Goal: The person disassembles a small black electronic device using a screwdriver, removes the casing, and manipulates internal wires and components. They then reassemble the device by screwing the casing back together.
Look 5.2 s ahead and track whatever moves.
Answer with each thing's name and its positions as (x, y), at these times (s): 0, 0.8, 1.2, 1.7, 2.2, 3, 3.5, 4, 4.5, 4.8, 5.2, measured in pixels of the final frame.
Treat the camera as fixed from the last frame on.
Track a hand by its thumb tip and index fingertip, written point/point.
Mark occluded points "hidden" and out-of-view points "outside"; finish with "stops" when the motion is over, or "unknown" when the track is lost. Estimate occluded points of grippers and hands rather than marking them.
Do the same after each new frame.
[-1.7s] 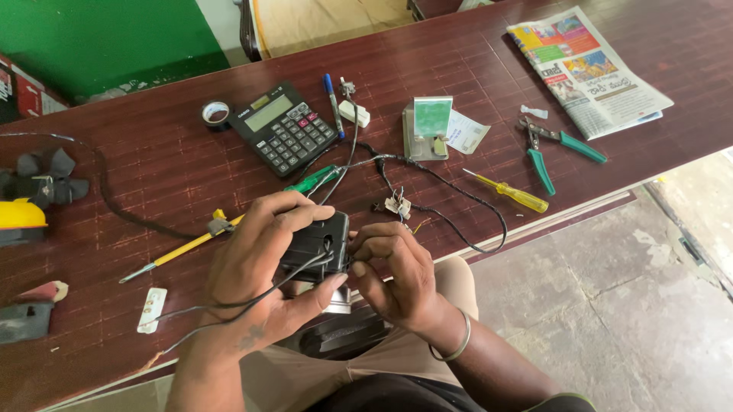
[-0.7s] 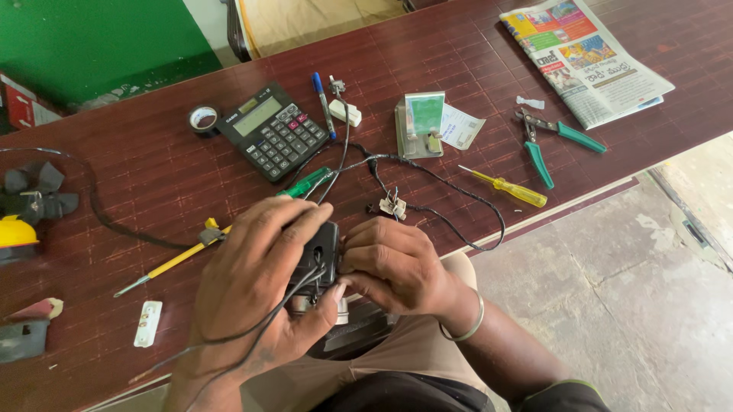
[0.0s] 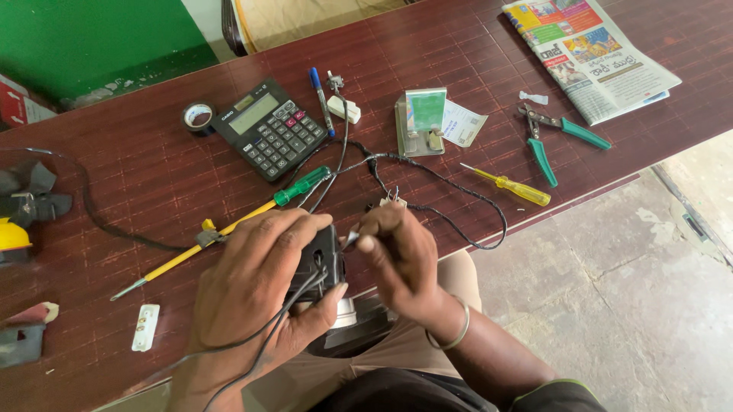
black plastic device with wires: (318, 265) (317, 280) (309, 280) (300, 276) (290, 293) (269, 253) (273, 255) (272, 252) (263, 247) (259, 264) (289, 269)
strip of black tape: (348, 240) (346, 233) (353, 228) (340, 222) (416, 248) (442, 333) (453, 372) (423, 387) (389, 402) (384, 331) hidden
left hand: (347, 285)/(320, 217) (348, 298)/(325, 234) (304, 300)/(327, 246) (324, 294)/(310, 234) (315, 320)/(300, 256) (263, 225)/(231, 199) (272, 226)/(234, 200) (273, 228)/(232, 198) (257, 222)/(217, 197) (263, 247)/(207, 224) (285, 267)/(224, 238)
right hand: (357, 239)/(365, 232) (364, 216)/(363, 214) (375, 211)/(371, 207) (360, 204)/(357, 201) (441, 228)/(439, 226) outside (451, 352)/(443, 368) (416, 355)/(398, 338) (397, 381)/(399, 387) (366, 343)/(357, 327) (329, 285)/(353, 270)

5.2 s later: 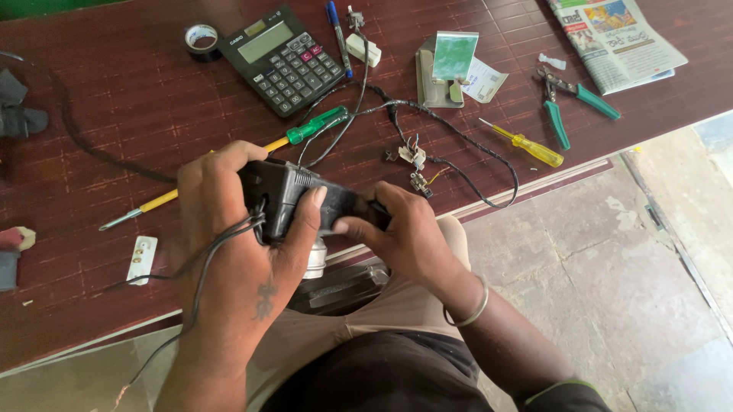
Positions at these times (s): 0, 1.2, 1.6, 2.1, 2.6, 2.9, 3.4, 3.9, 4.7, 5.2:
black plastic device with wires: (312, 204) (296, 188) (298, 187) (277, 182) (281, 189) (276, 201) (257, 225) (261, 244) (267, 253) (271, 259)
strip of black tape: hidden (346, 214) (345, 207) (343, 205) (348, 203) (346, 222) (337, 217) (334, 219) (332, 210) (337, 190)
left hand: (320, 194)/(256, 153) (307, 163)/(268, 128) (305, 161)/(263, 126) (269, 156)/(240, 131) (279, 173)/(248, 138) (269, 191)/(248, 144) (264, 243)/(213, 190) (265, 271)/(210, 229) (275, 285)/(226, 247) (285, 298)/(235, 260)
right hand: (344, 228)/(369, 217) (355, 224)/(361, 216) (341, 221)/(353, 215) (354, 211)/(361, 220) (349, 215)/(364, 215) (357, 228)/(372, 226) (338, 236)/(338, 201) (352, 221)/(351, 215) (334, 177)/(330, 183) (337, 150)/(331, 164)

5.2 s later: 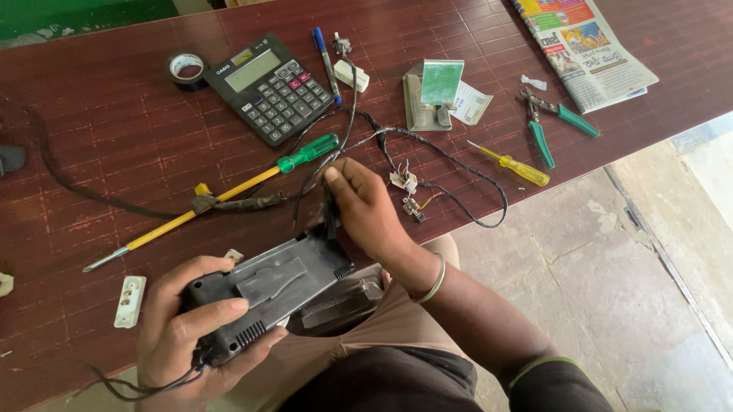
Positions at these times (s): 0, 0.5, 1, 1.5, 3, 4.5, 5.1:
black plastic device with wires: (269, 288) (265, 291) (267, 279) (247, 288) (289, 240) (300, 205) (304, 215)
strip of black tape: (330, 211) (322, 176) (406, 211) (438, 269) hidden hidden hidden
white plastic socket piece: (234, 256) (234, 256) hidden hidden hidden hidden (216, 276)
left hand: (284, 327)/(234, 293) (279, 331)/(230, 304) (280, 318)/(224, 295) (238, 344)/(162, 294) (380, 265)/(349, 219) (259, 248)/(209, 158) (266, 266)/(221, 236)
right hand: (329, 172)/(323, 185) (324, 134)/(311, 148) (413, 151)/(395, 196) (466, 256)/(421, 266) (493, 297)/(483, 286) (345, 274)/(361, 186) (345, 257)/(355, 184)

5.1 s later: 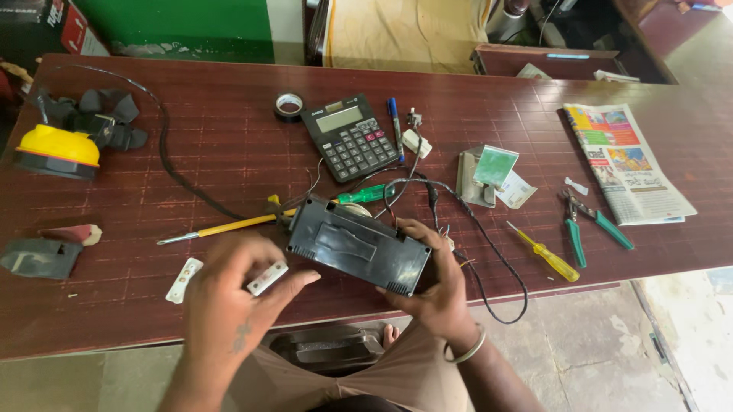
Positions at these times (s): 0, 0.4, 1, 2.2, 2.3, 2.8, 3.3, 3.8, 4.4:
black plastic device with wires: (357, 245) (353, 254) (343, 232) (343, 273) (342, 272) (352, 264) (345, 271) (360, 268) (348, 251)
small yellow screwdriver: (547, 254) (547, 254) (547, 254) (541, 236) (541, 235) (553, 249) (489, 271) (492, 267) (501, 276)
small metal screw: hidden hidden (416, 239) (480, 236) stops
left hand: (315, 280)/(282, 244) (326, 285)/(333, 221) (333, 266)/(314, 202) (324, 297)/(321, 250) (323, 299)/(319, 250) (332, 289)/(337, 237) (317, 288)/(331, 241) (333, 286)/(362, 233) (319, 273)/(350, 208)
right hand: (381, 292)/(410, 229) (389, 289)/(400, 224) (419, 256)/(419, 237) (508, 237)/(502, 221) (524, 245)/(525, 224) (552, 261)/(553, 246) (486, 292)/(488, 275) (476, 283)/(482, 265) (485, 286)/(487, 266)

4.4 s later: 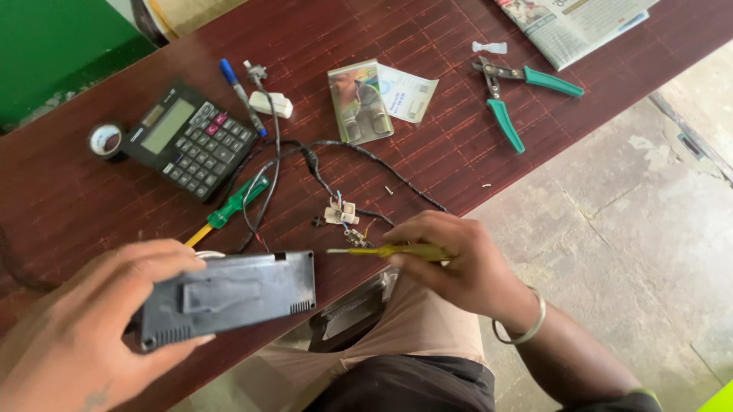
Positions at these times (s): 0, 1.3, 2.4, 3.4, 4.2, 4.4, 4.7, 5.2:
black plastic device with wires: (227, 295) (229, 273) (229, 273) (234, 291) (232, 308) (234, 310) (237, 313) (238, 323)
small yellow screwdriver: (399, 251) (394, 380) outside (389, 247) (401, 252) (396, 250) (384, 237) (372, 233)
left hand: (200, 337)/(190, 258) (353, 384)/(345, 364) outside (220, 354)/(187, 235) (175, 320)/(197, 276) (184, 319)/(202, 273) (183, 323)/(204, 278) (180, 329)/(203, 293)
right hand: (393, 263)/(388, 238) (404, 407)/(402, 378) outside (403, 280)/(399, 246) (401, 289)/(419, 255) (393, 289)/(414, 255) (387, 277)/(405, 248) (374, 270)/(381, 254)

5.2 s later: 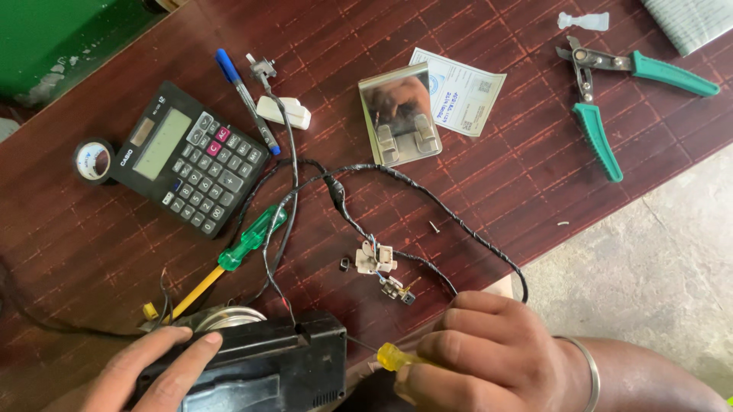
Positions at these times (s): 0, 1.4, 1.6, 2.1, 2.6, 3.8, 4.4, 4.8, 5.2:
black plastic device with wires: (250, 368) (262, 329) (262, 327) (255, 334) (255, 326) stops
small yellow screwdriver: (397, 359) (352, 338) (342, 339) (347, 332) (345, 344) (347, 331) (340, 348) hidden hidden
left hand: (187, 378)/(208, 339) (253, 392)/(227, 281) (252, 394)/(228, 282) (248, 404)/(225, 287) (247, 405)/(225, 280) (257, 404)/(223, 285) stops
right hand: (402, 380)/(411, 371) (359, 369)/(366, 336) (366, 361)/(338, 337) (357, 344)/(349, 291) (340, 368)/(324, 304) (341, 356)/(306, 303) (323, 370)/(274, 314) (350, 306)/(354, 267) (344, 319)/(338, 271)

